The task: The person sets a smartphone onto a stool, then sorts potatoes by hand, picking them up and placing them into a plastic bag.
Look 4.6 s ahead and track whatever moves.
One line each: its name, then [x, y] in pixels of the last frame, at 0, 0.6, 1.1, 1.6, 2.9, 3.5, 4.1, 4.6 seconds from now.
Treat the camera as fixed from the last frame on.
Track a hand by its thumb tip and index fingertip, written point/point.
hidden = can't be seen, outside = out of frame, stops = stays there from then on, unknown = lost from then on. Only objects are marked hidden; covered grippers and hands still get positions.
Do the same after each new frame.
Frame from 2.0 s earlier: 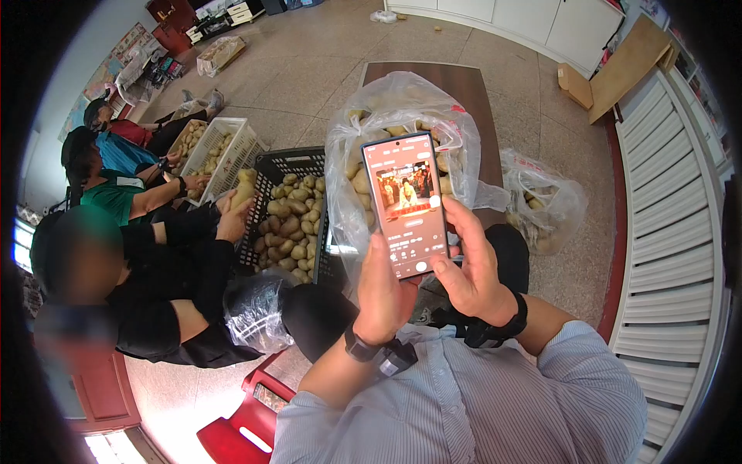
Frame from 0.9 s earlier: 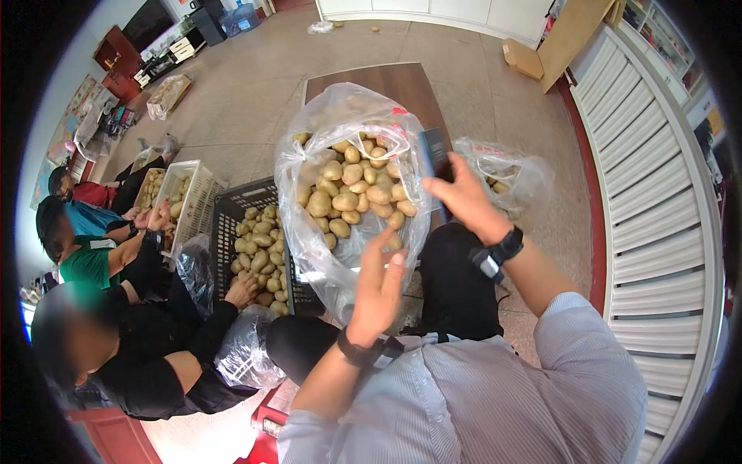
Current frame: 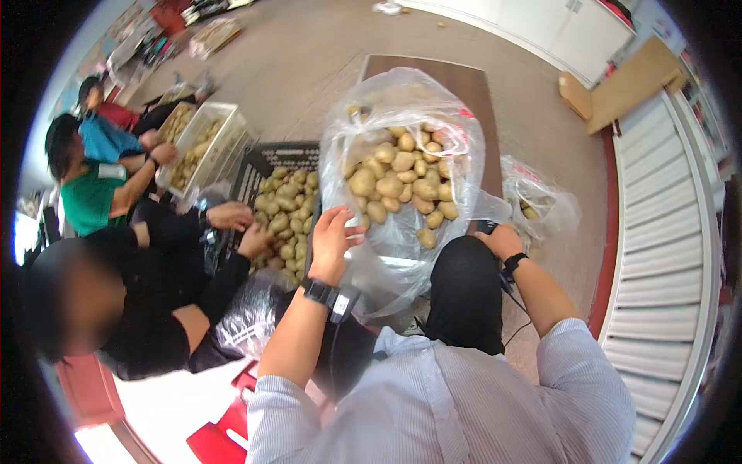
potato: [427, 238] [427, 238] [404, 235] [378, 233] [291, 229] hidden hidden hidden
potato: hidden hidden hidden hidden hidden [412, 209] [371, 229] [349, 231]
left hand: [345, 211]/[346, 208] [338, 220]/[342, 217] [347, 223]/[350, 221] [368, 223]/[374, 228] [295, 224]/[289, 224] [293, 233]/[277, 241] [307, 213]/[312, 214] [343, 223]/[348, 222]
right hand: [479, 236]/[500, 233] [414, 220]/[416, 206] [415, 243]/[410, 232] [366, 245]/[361, 221] [420, 211]/[415, 196] [411, 217]/[410, 200] [378, 221]/[373, 233] [366, 216]/[367, 223]

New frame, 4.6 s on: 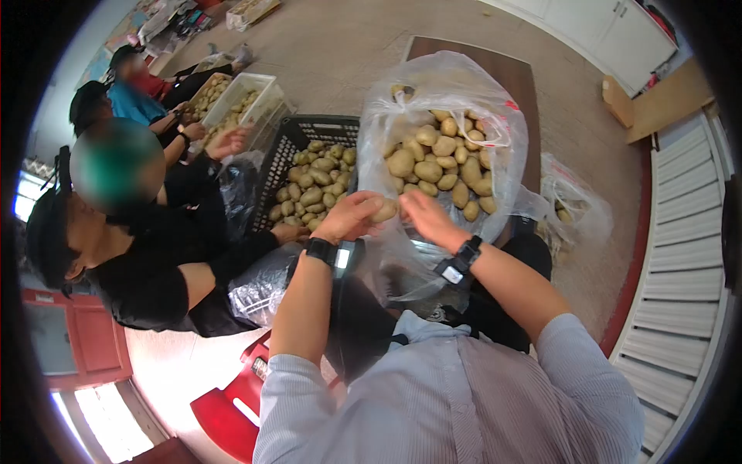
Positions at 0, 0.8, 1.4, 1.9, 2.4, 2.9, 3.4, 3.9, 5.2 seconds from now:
potato: [384, 210] [319, 205] hidden hidden hidden hidden hidden hidden hidden
potato: [460, 194] [460, 194] [460, 194] [443, 199] [379, 218] [344, 205] [324, 207] hidden hidden
potato: hidden hidden hidden hidden hidden hidden hidden [441, 201] [330, 202]
left hand: [378, 201]/[383, 200] [311, 196]/[318, 200] [323, 205]/[318, 209] [332, 192]/[332, 191] [376, 195]/[387, 203] [339, 189]/[343, 189] [331, 212]/[320, 212] [323, 196]/[325, 198] [326, 200]/[326, 199]
right hand: [403, 196]/[403, 204] [469, 206]/[471, 192] [462, 213]/[464, 197] [446, 191]/[443, 193] [386, 200]/[385, 212] [451, 208]/[451, 194] [452, 213]/[451, 204] [442, 206]/[446, 190] [455, 230]/[458, 218]

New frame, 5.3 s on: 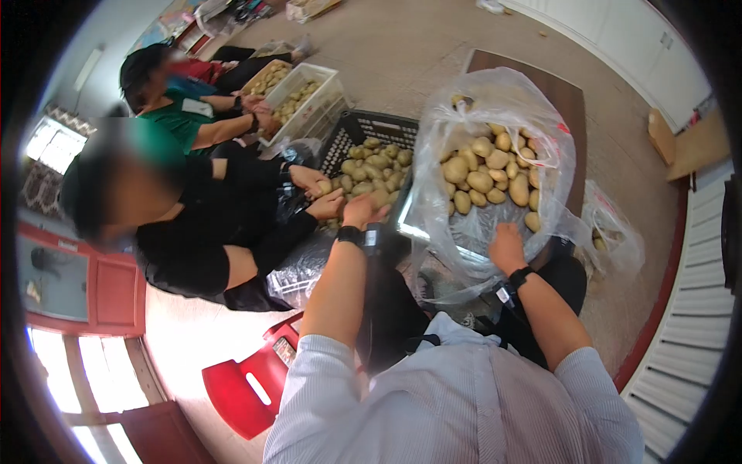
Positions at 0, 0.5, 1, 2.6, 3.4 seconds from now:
potato: hidden [484, 226] [431, 212] [375, 205] hidden
left hand: [388, 207]/[374, 204] [371, 194]/[376, 193] [413, 195]/[421, 203] [371, 195]/[374, 198] [371, 201]/[372, 200]
right hand: [497, 242]/[500, 230] [477, 231]/[479, 221] [432, 215]/[433, 217] [522, 220]/[528, 208] [493, 232]/[492, 213]

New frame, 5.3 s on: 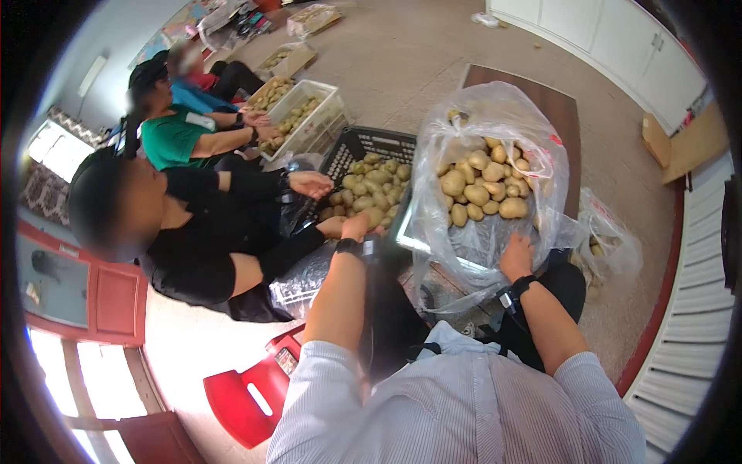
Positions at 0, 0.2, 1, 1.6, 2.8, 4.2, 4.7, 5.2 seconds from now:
potato: hidden [502, 242] [441, 225] [400, 212] [379, 214] hidden hidden hidden
left hand: [370, 215]/[369, 216] [368, 225]/[365, 224] [411, 205]/[415, 209] [396, 197]/[402, 204] [373, 218]/[376, 213] [368, 205]/[375, 207] [446, 232]/[436, 234] [451, 245]/[449, 249]
right hand: [509, 252]/[515, 238] [499, 248]/[507, 234] [445, 218]/[442, 224] [499, 213]/[502, 206] [514, 238]/[518, 228] [518, 224]/[529, 210] [530, 222]/[556, 219] [533, 215]/[532, 222]

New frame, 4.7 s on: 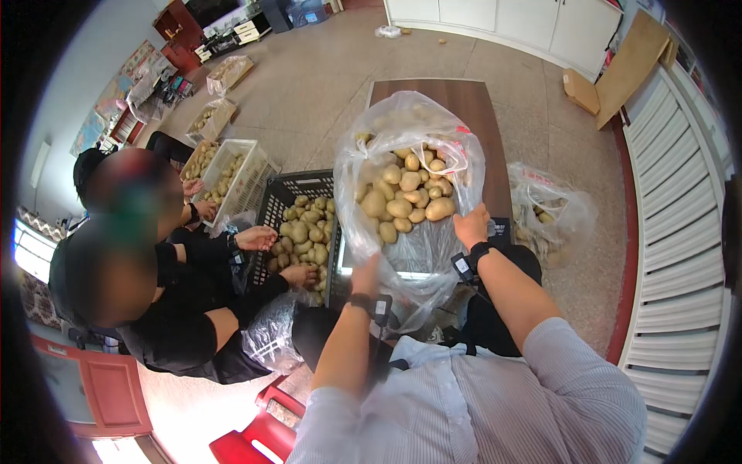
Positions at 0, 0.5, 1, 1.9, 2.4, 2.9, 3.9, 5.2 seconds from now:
large clear plastic bag of potatoes: [409, 194] [411, 192] [406, 193] [409, 207] [412, 212] stops
large oblong potato: [439, 209] [439, 209] [439, 209] [439, 209] [439, 209] [439, 209] [443, 243] [436, 241]
left hand: [376, 252]/[372, 256] [389, 261]/[390, 265] [387, 264]/[388, 266] [389, 274]/[388, 274] [390, 278]/[390, 278] [366, 268]/[351, 274] outside [342, 400]/[345, 403]
right hand: [457, 217]/[483, 205] [460, 208]/[462, 215] [457, 219]/[464, 228] [472, 253]/[478, 256] [468, 261]/[474, 264] [457, 254]/[476, 231] [450, 248]/[447, 232] [430, 251]/[437, 236]

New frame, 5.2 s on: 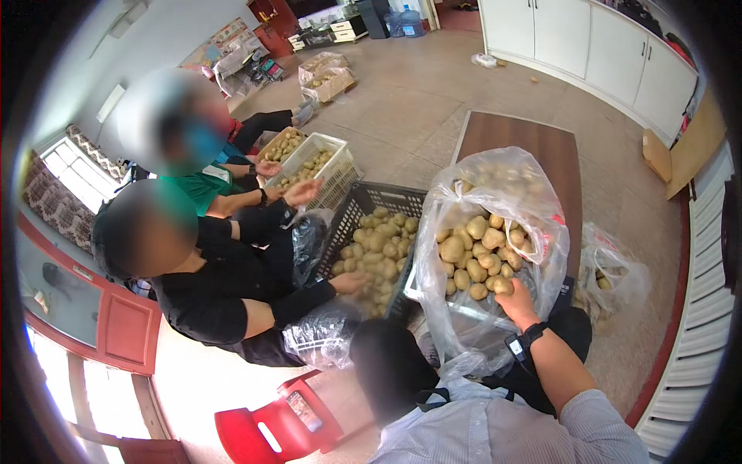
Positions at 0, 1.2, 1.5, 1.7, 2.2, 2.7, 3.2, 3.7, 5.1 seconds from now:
large oblong potato: [502, 285] [484, 308] [481, 317] [469, 311] [423, 306] [376, 266] [369, 272] hidden hidden
potato: hidden hidden hidden hidden hidden hidden hidden [475, 290] [381, 271]
left hand: [366, 414]/[368, 417] [355, 247]/[361, 251] [283, 152]/[296, 159] [359, 192]/[368, 199] [429, 279]/[435, 289] [369, 254]/[379, 257] [371, 266]/[375, 268] stops
right hand: [498, 296]/[508, 283] [491, 291]/[486, 296] [494, 300]/[489, 304] [484, 302]/[481, 302] [436, 289]/[437, 297] [476, 297]/[475, 282] [479, 304]/[473, 291] [470, 297]/[476, 283] [476, 285]/[468, 270]

